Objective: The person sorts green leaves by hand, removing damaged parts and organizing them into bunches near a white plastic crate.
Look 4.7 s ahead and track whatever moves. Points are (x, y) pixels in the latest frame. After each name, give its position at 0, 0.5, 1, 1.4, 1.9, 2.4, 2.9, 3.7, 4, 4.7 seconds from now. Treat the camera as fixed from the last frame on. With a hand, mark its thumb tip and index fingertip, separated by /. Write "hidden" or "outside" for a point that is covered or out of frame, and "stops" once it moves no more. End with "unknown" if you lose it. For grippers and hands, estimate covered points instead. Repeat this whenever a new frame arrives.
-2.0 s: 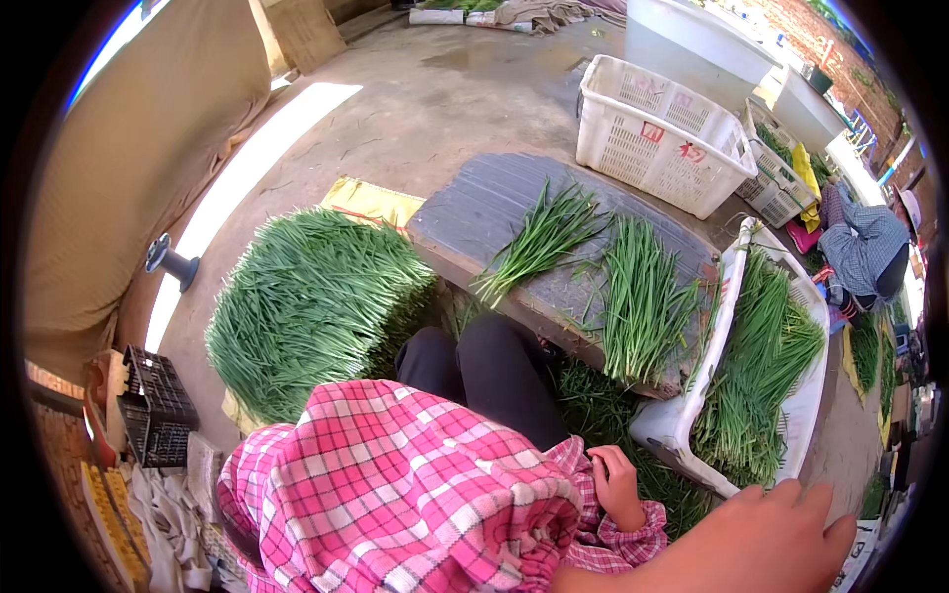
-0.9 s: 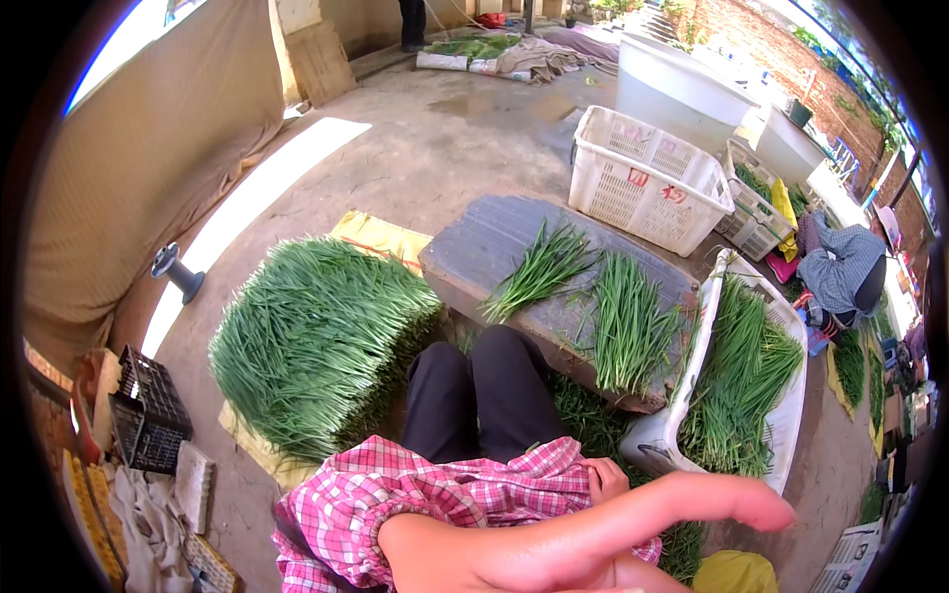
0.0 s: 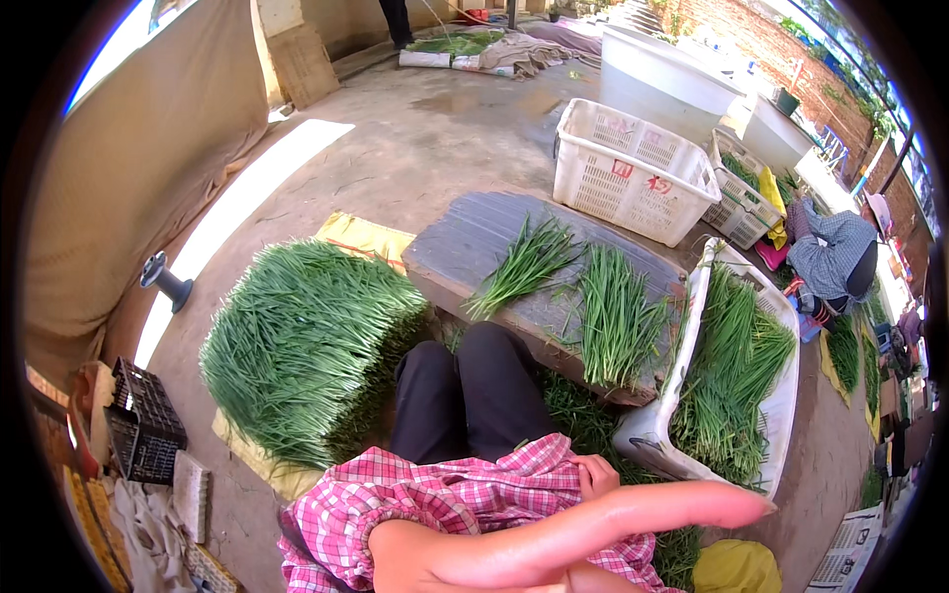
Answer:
left hand: (433, 561)/(747, 487) (499, 559)/(757, 492) (475, 484)/(716, 448) (668, 481)/(725, 453) (698, 475)/(753, 442) (723, 493)/(775, 427) (720, 516)/(753, 488) (585, 373)/(574, 379) (573, 362)/(567, 369) (577, 365)/(572, 371)
right hand: (584, 467)/(578, 462) (585, 468)/(577, 462) (586, 467)/(578, 460) (588, 467)/(579, 461) (588, 465)/(578, 460) (587, 465)/(577, 458) (586, 468)/(580, 460) (619, 397)/(624, 388) (609, 372)/(626, 371) (611, 359)/(615, 364)

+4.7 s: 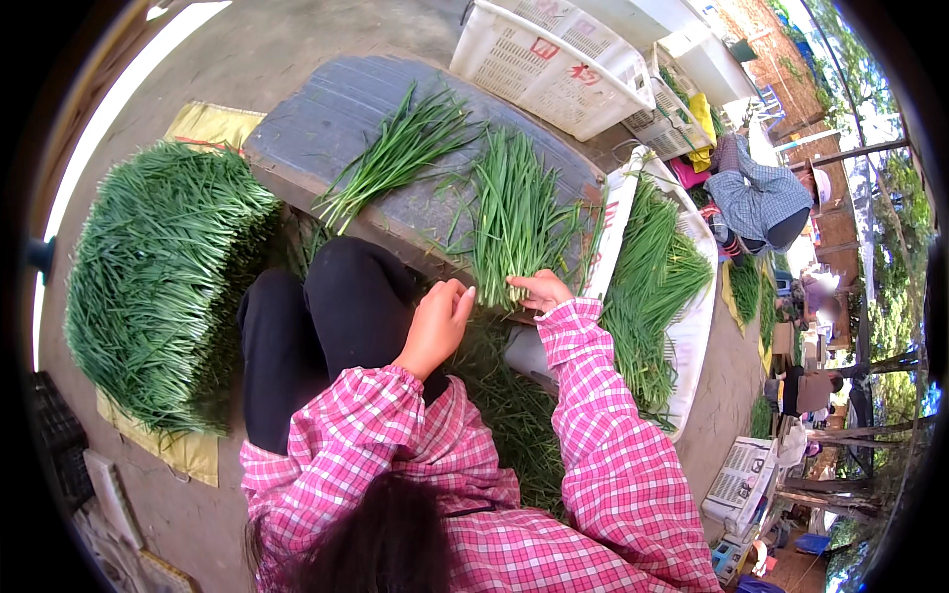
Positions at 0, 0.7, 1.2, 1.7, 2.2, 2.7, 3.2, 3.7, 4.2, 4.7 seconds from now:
bunch of green chives: hidden hidden (524, 219) (520, 218) (517, 213) (582, 205) (650, 209) (642, 188) (600, 234) (656, 257)
yellow-tipped chive leaf: hidden hidden hidden hidden hidden hidden (638, 262) (593, 261) (537, 321) (567, 305)
left hand: (473, 293)/(465, 300) (483, 315)/(507, 283) (490, 309)/(519, 285) (502, 303)/(530, 287) (500, 301)/(526, 284) (497, 304)/(520, 284) (487, 306)/(514, 285) (520, 307)/(527, 300) (546, 306)/(559, 310) (502, 277)/(512, 285)
right hand: (512, 275)/(517, 282) (518, 275)/(525, 277) (528, 270)/(536, 274) (534, 271)/(535, 278) (546, 273)/(543, 281) (637, 238)/(636, 247) (690, 291)/(673, 286) (652, 307)/(632, 289) (601, 359)/(584, 333) (634, 371)/(624, 348)

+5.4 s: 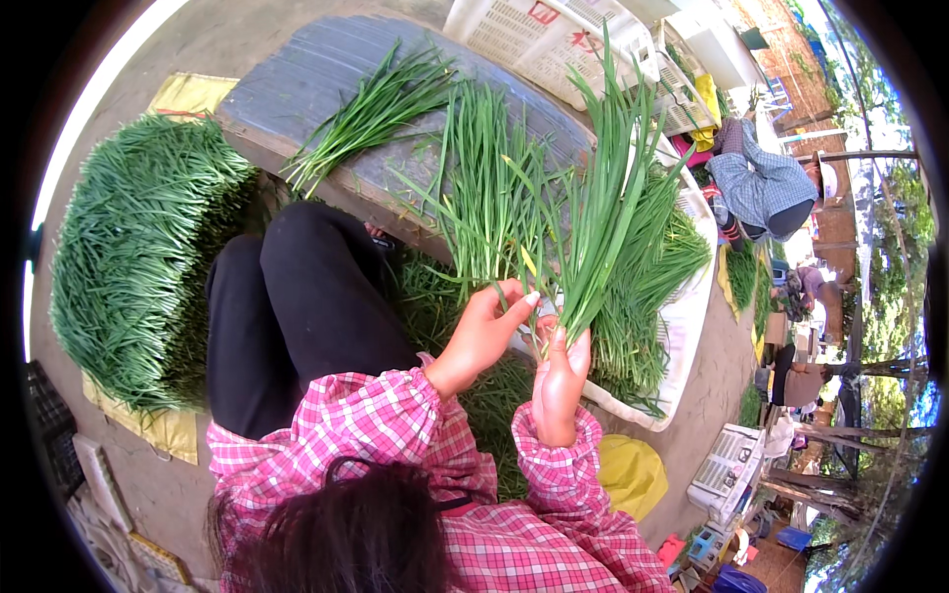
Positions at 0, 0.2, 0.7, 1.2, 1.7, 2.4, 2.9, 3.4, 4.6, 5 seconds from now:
bunch of green chives: (602, 215) (587, 231) (575, 239) (640, 233) (642, 228) (571, 229) (601, 233) (600, 238) (650, 244) (633, 246)
yellow withered chive leaf: hidden hidden (499, 272) (562, 252) (561, 261) (530, 276) (506, 288) hidden (501, 290) (502, 293)
left hand: (534, 298)/(539, 309) (536, 301)/(541, 313) (524, 303)/(522, 305) (514, 328)/(499, 338) (517, 343)/(504, 319) (528, 294)/(484, 246) (473, 265)/(476, 254) (518, 282)/(523, 278) (534, 319)/(545, 326) (532, 321)/(539, 318)
right hand: (560, 329)/(564, 307) (549, 331)/(552, 310) (541, 331)/(542, 312) (582, 321)/(583, 311) (583, 335)/(585, 320) (528, 357)/(533, 337) (537, 364)/(540, 345) (534, 376)/(531, 346) (561, 371)/(563, 340) (567, 371)/(561, 344)

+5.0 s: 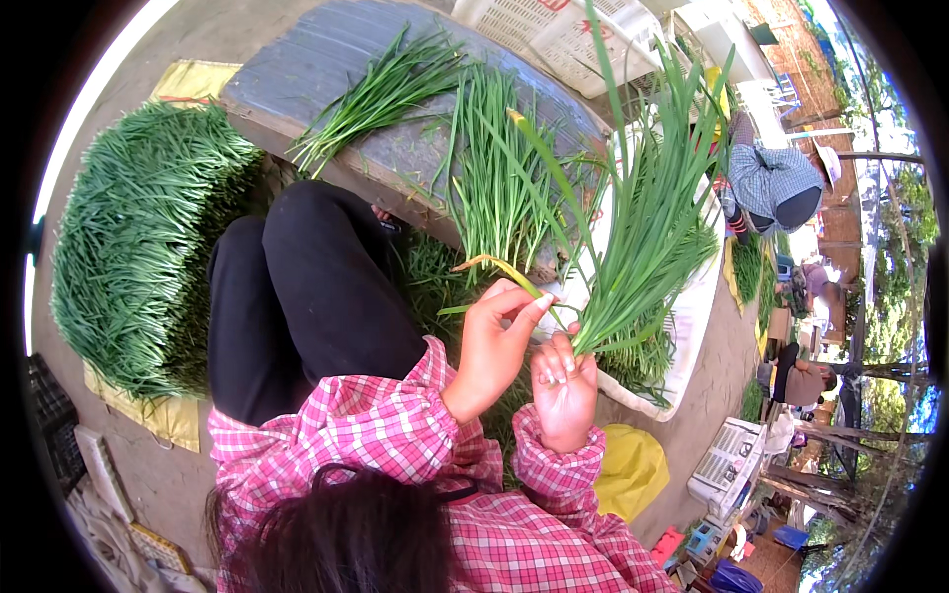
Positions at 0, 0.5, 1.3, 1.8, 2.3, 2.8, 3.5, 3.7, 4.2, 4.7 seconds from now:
bunch of green chives: (647, 230) (669, 241) (670, 245) (643, 225) (642, 239) (677, 266) (706, 296) (685, 279) (602, 224) (504, 199)
left hand: (543, 304)/(550, 301) (546, 306)/(552, 306) (546, 304)/(551, 304) (542, 300)/(548, 304) (539, 298)/(545, 303) (538, 300)/(546, 304) (497, 333)/(475, 331) (526, 301)/(522, 288) (565, 372)/(584, 287) (557, 302)/(557, 277)
right hand: (579, 355)/(572, 327) (594, 361)/(585, 349) (587, 353)/(594, 340) (602, 348)/(589, 340) (607, 341)/(585, 340) (590, 326)/(582, 343) (635, 331)/(625, 343) (615, 333)/(604, 338) (534, 357)/(525, 362) (497, 359)/(505, 337)

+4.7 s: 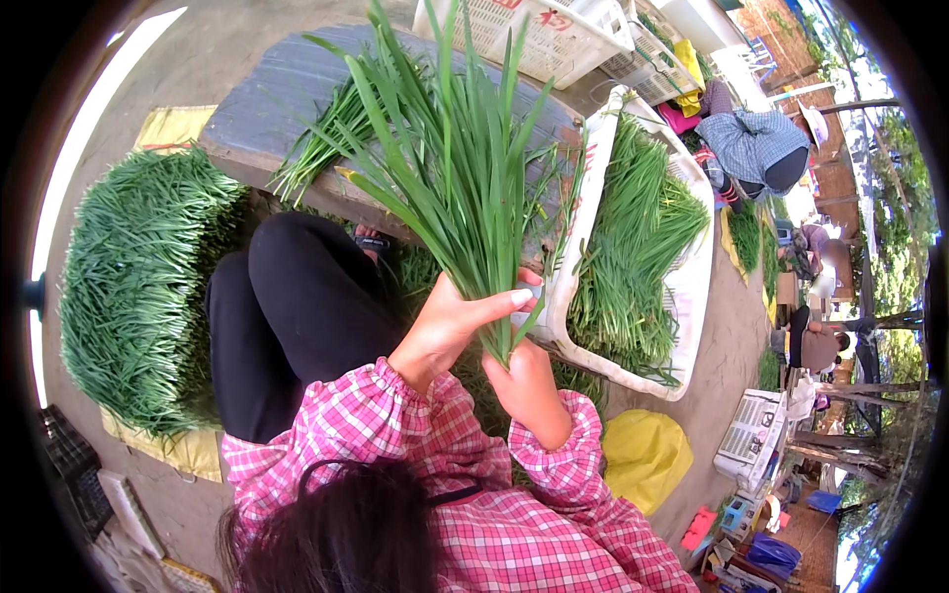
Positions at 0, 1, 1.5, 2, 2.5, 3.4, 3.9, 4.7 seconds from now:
bunch of green chives: (467, 200) (381, 204) (381, 210) (367, 217) (367, 219) (368, 215) (355, 224) (395, 183)
left hand: (527, 292)/(526, 268) (438, 229)/(452, 234) (450, 244)/(464, 245) (425, 232)/(436, 248) (437, 243)/(445, 258) (460, 253)/(457, 263) (427, 239)/(437, 259) (477, 271)/(477, 283)
right hand: (485, 356)/(491, 334) (538, 354)/(537, 350) (544, 311)/(532, 303) (524, 365)/(539, 348) (510, 359)/(519, 353) (499, 341)/(499, 330) (541, 367)/(546, 351) (530, 354)/(530, 352)

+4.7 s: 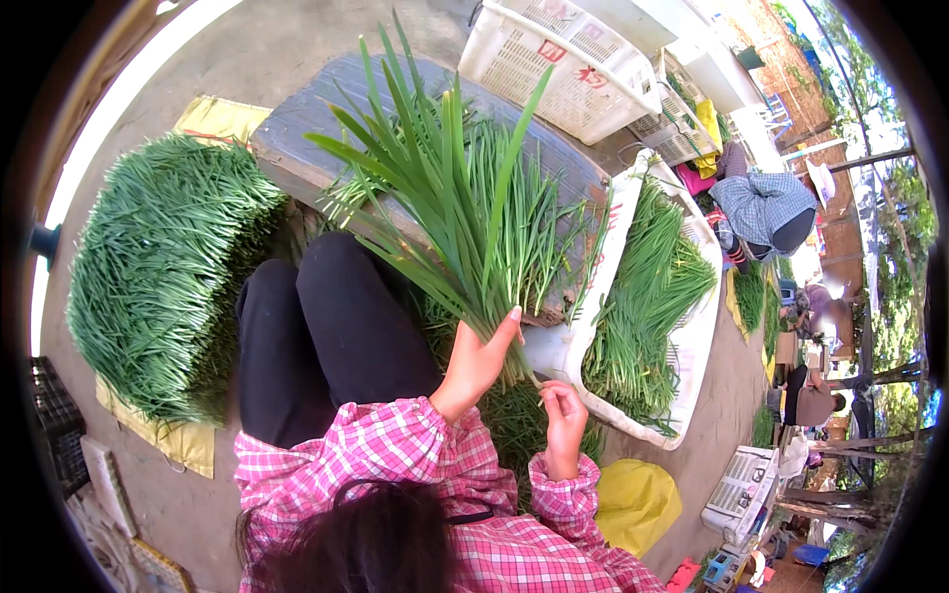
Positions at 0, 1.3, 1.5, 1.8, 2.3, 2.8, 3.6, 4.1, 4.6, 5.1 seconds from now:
bunch of green chives: (452, 222) (614, 298) (616, 298) (607, 295) (581, 286) (583, 278) (519, 269) (465, 270) (419, 282) (386, 265)
long green chive leaf: hidden (597, 365) (599, 365) (596, 356) (582, 374) (592, 379) (583, 410) (550, 432) (542, 462) (553, 438)
left hand: (516, 312)/(514, 322) (522, 374)/(523, 332) (523, 374)/(525, 332) (515, 370)/(519, 330) (532, 361)/(519, 328) (573, 397)/(568, 334) (510, 328)/(549, 332) (501, 292)/(501, 321) (443, 276)/(449, 296) (403, 244)/(413, 266)
right hand: (547, 392)/(547, 390) (590, 382)/(612, 369) (598, 375)/(633, 356) (593, 367)/(630, 339) (594, 395)/(612, 396) (626, 396)/(640, 393) (642, 448)/(651, 437) (617, 491)/(632, 473) (579, 525)/(606, 513) (614, 455)/(607, 453)

